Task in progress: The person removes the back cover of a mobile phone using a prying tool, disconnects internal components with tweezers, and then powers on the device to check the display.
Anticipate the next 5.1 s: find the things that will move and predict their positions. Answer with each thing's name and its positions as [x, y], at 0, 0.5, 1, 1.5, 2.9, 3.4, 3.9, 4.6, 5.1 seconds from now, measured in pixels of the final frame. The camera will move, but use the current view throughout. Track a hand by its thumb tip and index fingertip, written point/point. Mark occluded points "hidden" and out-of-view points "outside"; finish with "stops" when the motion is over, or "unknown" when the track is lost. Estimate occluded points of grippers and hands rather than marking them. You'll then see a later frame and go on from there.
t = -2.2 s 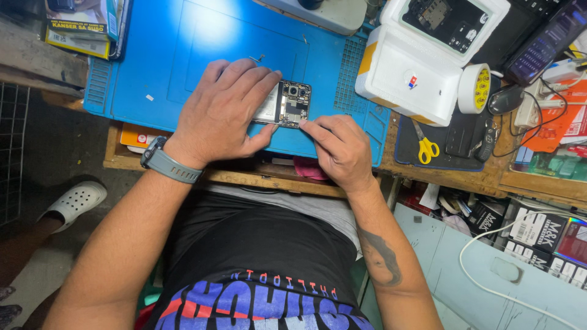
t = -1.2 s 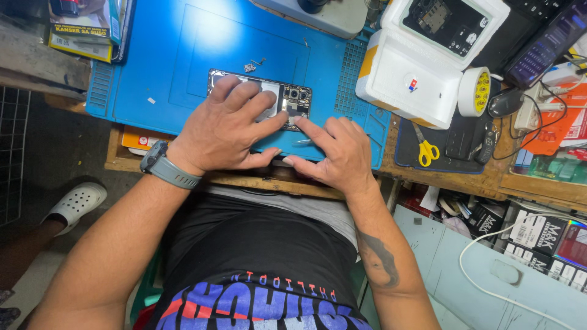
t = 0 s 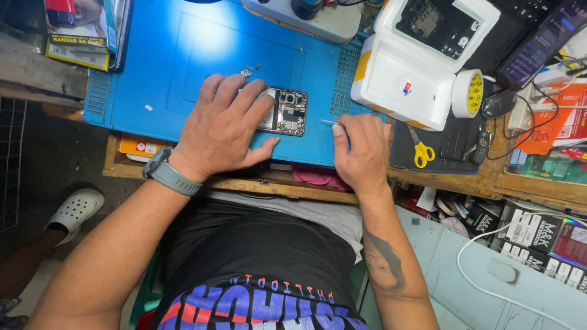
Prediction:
Vivo smartphone with back cover removed: [268, 108] [261, 107] [261, 107] [264, 108] [266, 134] [274, 178] [280, 138] [281, 100] [283, 100]
metal curved tweezers: [333, 124] [449, 123] stops
left hand: [275, 137]/[270, 94] [274, 139]/[287, 114] [274, 139]/[285, 112] [273, 137]/[273, 104] [272, 166]/[276, 137] [279, 210]/[276, 174] [285, 167]/[282, 128] [287, 132]/[287, 95] [289, 130]/[290, 93]
right hand: [331, 127]/[338, 118] [293, 147]/[303, 117] [286, 155]/[300, 119] [282, 161]/[297, 117] [284, 190]/[297, 142] [287, 243]/[294, 191] [291, 204]/[298, 152] [286, 178]/[303, 118] [286, 173]/[305, 117]

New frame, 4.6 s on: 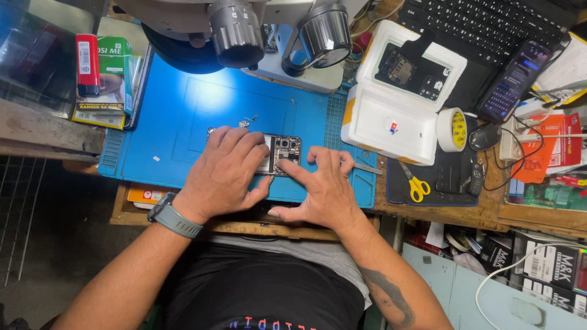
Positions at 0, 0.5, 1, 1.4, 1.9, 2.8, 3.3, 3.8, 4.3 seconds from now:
left hand: [268, 178]/[265, 149] [269, 177]/[267, 148] [269, 178]/[275, 157] [264, 193]/[271, 173] [267, 187]/[270, 166] [266, 188]/[270, 165] [270, 192]/[278, 158] [274, 187]/[279, 157] [261, 181]/[290, 122]
right hand: [272, 217]/[283, 165] [272, 213]/[285, 165] [272, 215]/[296, 157] [272, 214]/[295, 158] [271, 216]/[289, 162] [269, 221]/[281, 166] [280, 202]/[305, 156] [281, 202]/[300, 158] [307, 202]/[342, 145]

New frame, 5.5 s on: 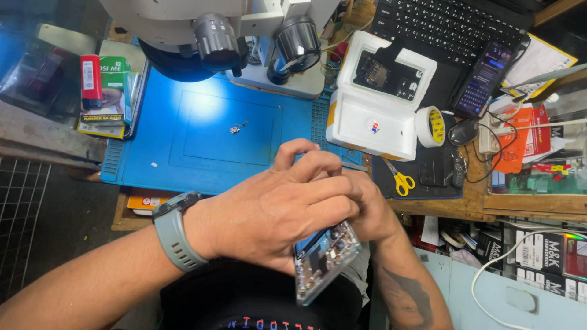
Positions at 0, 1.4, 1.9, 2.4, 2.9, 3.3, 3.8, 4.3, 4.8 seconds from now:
Vivo smartphone with back cover removed: [326, 257] [287, 182] [287, 178] [286, 145] stops
left hand: [323, 271]/[350, 214] [263, 197]/[270, 188] [263, 185]/[267, 177] [269, 145]/[265, 135] [270, 142]/[263, 129] stops
right hand: [318, 218]/[313, 197] [308, 186]/[306, 179] [307, 185]/[303, 176] [302, 152]/[301, 137] [301, 147]/[296, 130] [300, 141]/[295, 126] [299, 138]/[291, 122] stops

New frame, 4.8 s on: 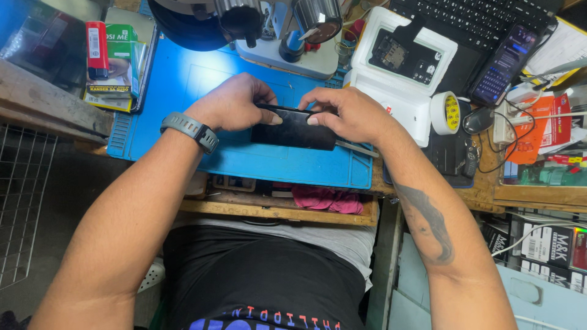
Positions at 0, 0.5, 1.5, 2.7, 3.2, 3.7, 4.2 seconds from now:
right hand: [310, 122]/[302, 106] [310, 122]/[302, 107] [310, 123]/[302, 107] [375, 102]/[382, 88] [347, 146]/[356, 137] [343, 313]/[323, 305] [323, 165]/[332, 125]

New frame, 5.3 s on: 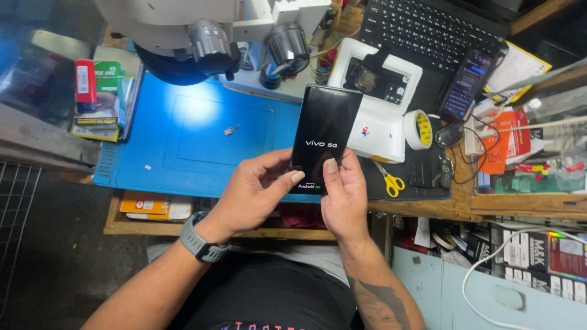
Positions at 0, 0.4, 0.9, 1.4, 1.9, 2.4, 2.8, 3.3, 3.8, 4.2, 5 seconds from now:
Vivo smartphone with back cover removed: [324, 140] [286, 154] [282, 147] [283, 148] [286, 148] [287, 149] [287, 150] [288, 151] [292, 160] [301, 162] [286, 145]
left hand: [298, 177]/[308, 151] [265, 179]/[276, 160] [261, 178]/[273, 155] [264, 183]/[276, 157] [264, 182]/[277, 155] [265, 181]/[278, 156] [265, 180]/[277, 156] [265, 183]/[278, 157] [267, 193]/[279, 173] [276, 199]/[284, 177] [267, 169]/[278, 157]
right hand: [328, 162]/[322, 146] [299, 175]/[289, 161] [299, 169]/[289, 158] [301, 168]/[291, 157] [303, 170]/[293, 158] [304, 171]/[295, 159] [303, 172]/[295, 159] [297, 176]/[293, 159] [296, 177]/[292, 165] [296, 177]/[293, 164] [295, 171]/[292, 154]

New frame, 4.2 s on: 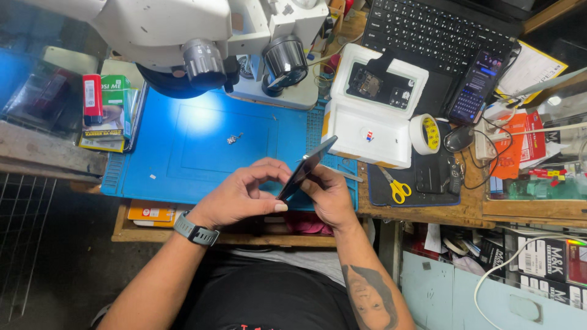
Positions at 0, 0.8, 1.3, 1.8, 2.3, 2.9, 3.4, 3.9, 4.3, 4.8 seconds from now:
Vivo smartphone with back cover removed: [306, 169] [291, 151] [282, 161] [278, 147] [292, 163] [293, 170] [269, 181] [272, 186] stops
left hand: [280, 207]/[289, 184] [271, 176]/[283, 163] [277, 184]/[290, 172] [255, 183]/[264, 143] [264, 186]/[289, 166] [284, 204]/[296, 164] [230, 165]/[292, 178] [232, 169]/[299, 181] stops
right hand: [301, 183]/[298, 170] [300, 177]/[297, 160] [293, 184]/[289, 167] [301, 192]/[300, 153] [304, 186]/[292, 178] [320, 192]/[308, 164] [309, 233]/[308, 178] [319, 233]/[306, 176] stops

